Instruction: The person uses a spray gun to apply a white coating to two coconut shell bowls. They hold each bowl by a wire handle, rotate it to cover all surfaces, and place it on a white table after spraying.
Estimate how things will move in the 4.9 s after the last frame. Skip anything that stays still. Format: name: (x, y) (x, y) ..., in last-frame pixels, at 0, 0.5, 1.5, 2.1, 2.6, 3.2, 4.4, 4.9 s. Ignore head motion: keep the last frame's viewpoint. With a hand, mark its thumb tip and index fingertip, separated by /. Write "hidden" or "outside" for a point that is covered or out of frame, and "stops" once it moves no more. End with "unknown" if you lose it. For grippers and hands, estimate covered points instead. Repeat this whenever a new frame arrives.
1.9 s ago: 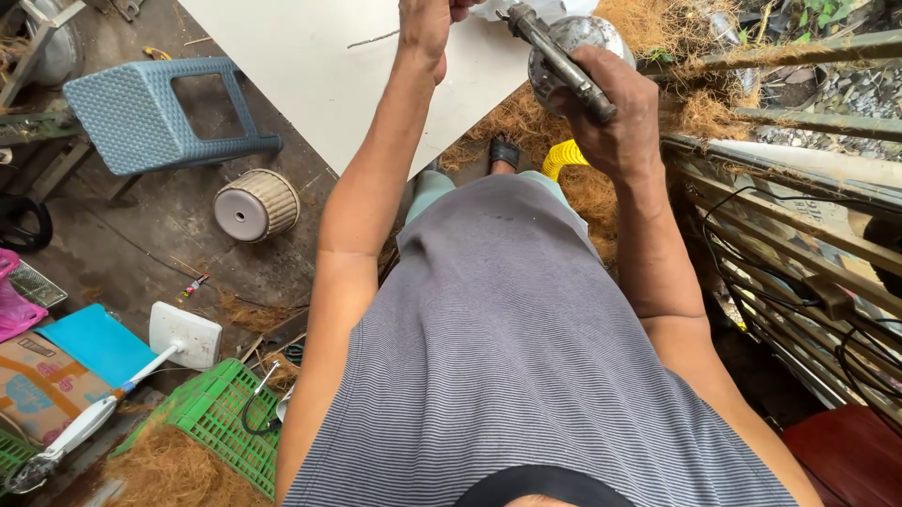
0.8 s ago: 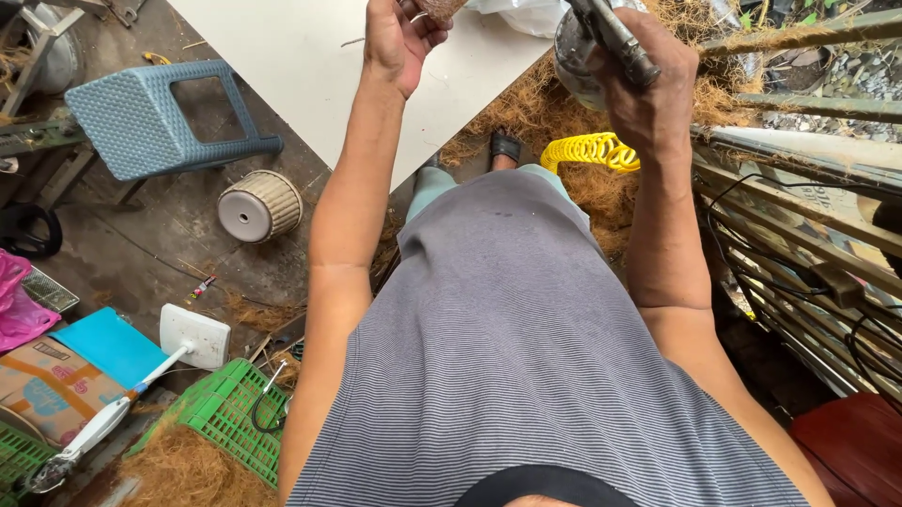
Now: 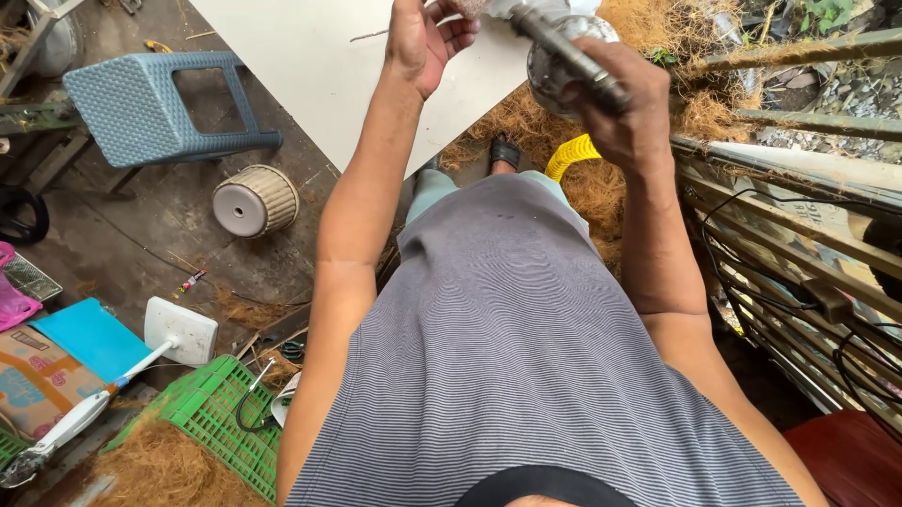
metal spray gun with canister: (567, 56) (604, 34) (587, 53) (557, 58) (540, 59) (565, 62) (536, 79) (513, 101)
brown coconut fiber pot: (471, 6) (522, 39) (436, 20) (436, 19) (441, 20) (420, 36) (407, 61) (396, 65)
left hand: outside (465, 27)/(485, 49) (378, 11)/(426, 25) outside/(410, 11) (415, 0)/outside (371, 45)/(380, 3) (359, 62)/(371, 32) (353, 57)/(354, 65)
right hand: (566, 79)/(566, 52) (591, 22)/(606, 12) (593, 73)/(595, 44) (545, 81)/(551, 74) (531, 85)/(534, 71) (569, 81)/(568, 55) (533, 103)/(532, 82) (507, 120)/(510, 93)

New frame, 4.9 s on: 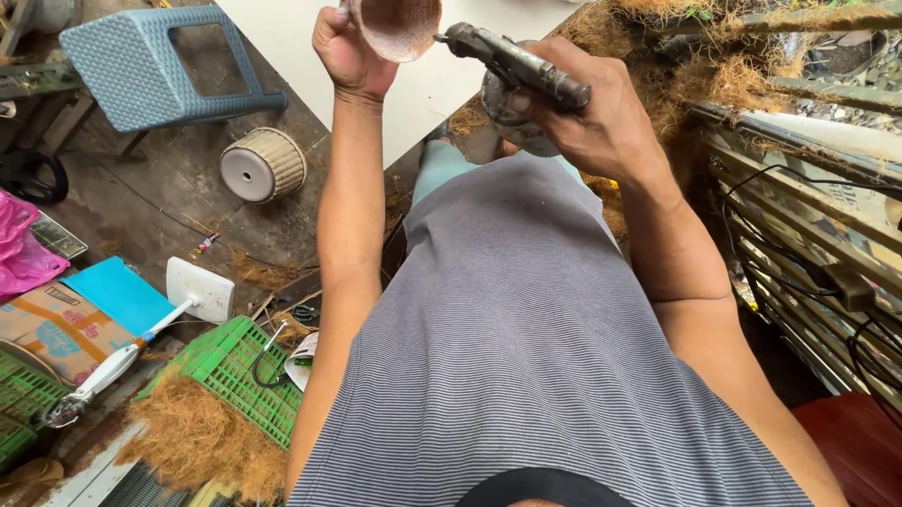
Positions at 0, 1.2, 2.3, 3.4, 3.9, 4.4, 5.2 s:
metal spray gun with canister: (516, 73) (547, 39) (554, 27) (578, 36) (570, 44) (578, 42) (615, 37)
brown coconut fiber pot: (396, 24) (422, 16) (455, 5) outside outside outside outside
left hand: (348, 15)/(350, 23) (397, 17)/outside (403, 0)/(404, 22) outside outside outside (425, 6)/outside
right hand: (509, 97)/(514, 63) (542, 36)/(548, 16) (553, 29)/outside (570, 52)/(585, 32) (565, 73)/(572, 48) (576, 67)/(583, 39) (610, 55)/(620, 36)

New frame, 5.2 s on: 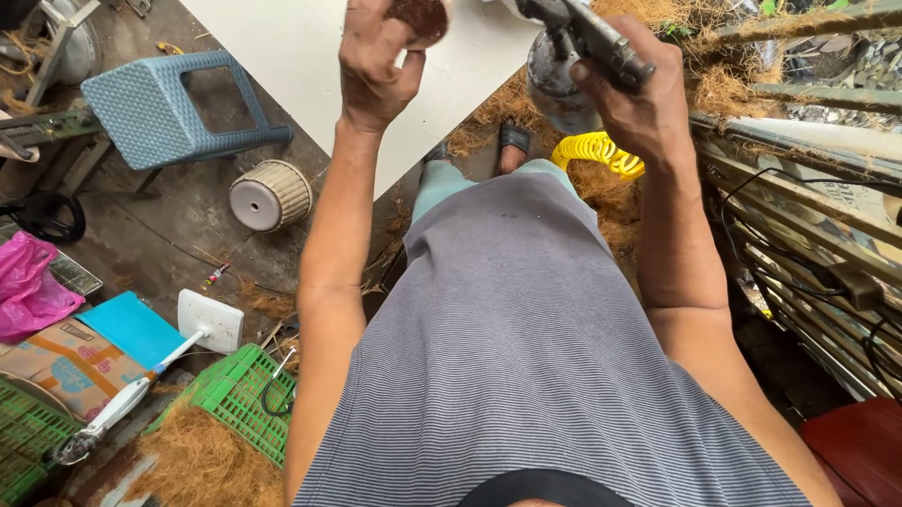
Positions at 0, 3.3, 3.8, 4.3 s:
brown coconut fiber pot: (416, 20) (240, 168) (165, 250) (143, 271)
left hand: (403, 37)/(409, 30) (220, 194)/(222, 192) (162, 266)/(145, 256) (171, 282)/(178, 285)

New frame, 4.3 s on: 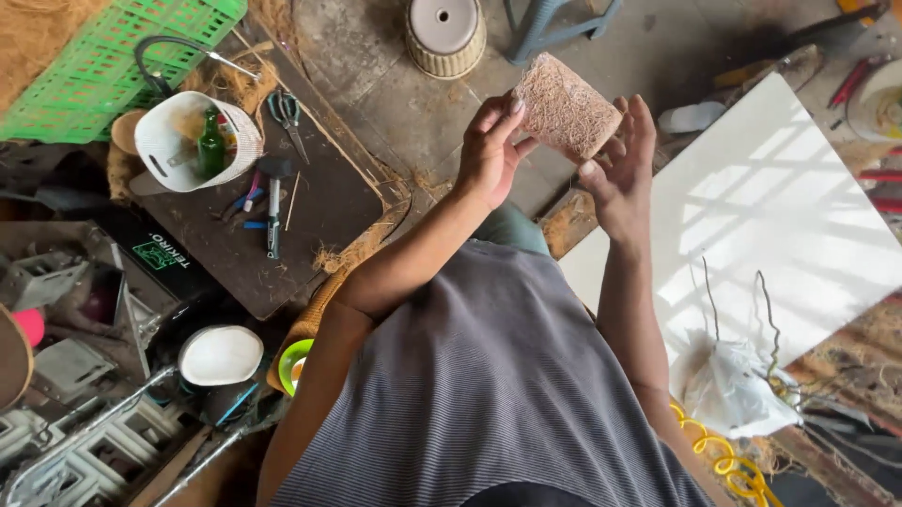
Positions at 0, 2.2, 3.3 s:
brown coconut fiber pot: (567, 108) hidden outside
left hand: (522, 109)/(513, 112) outside outside

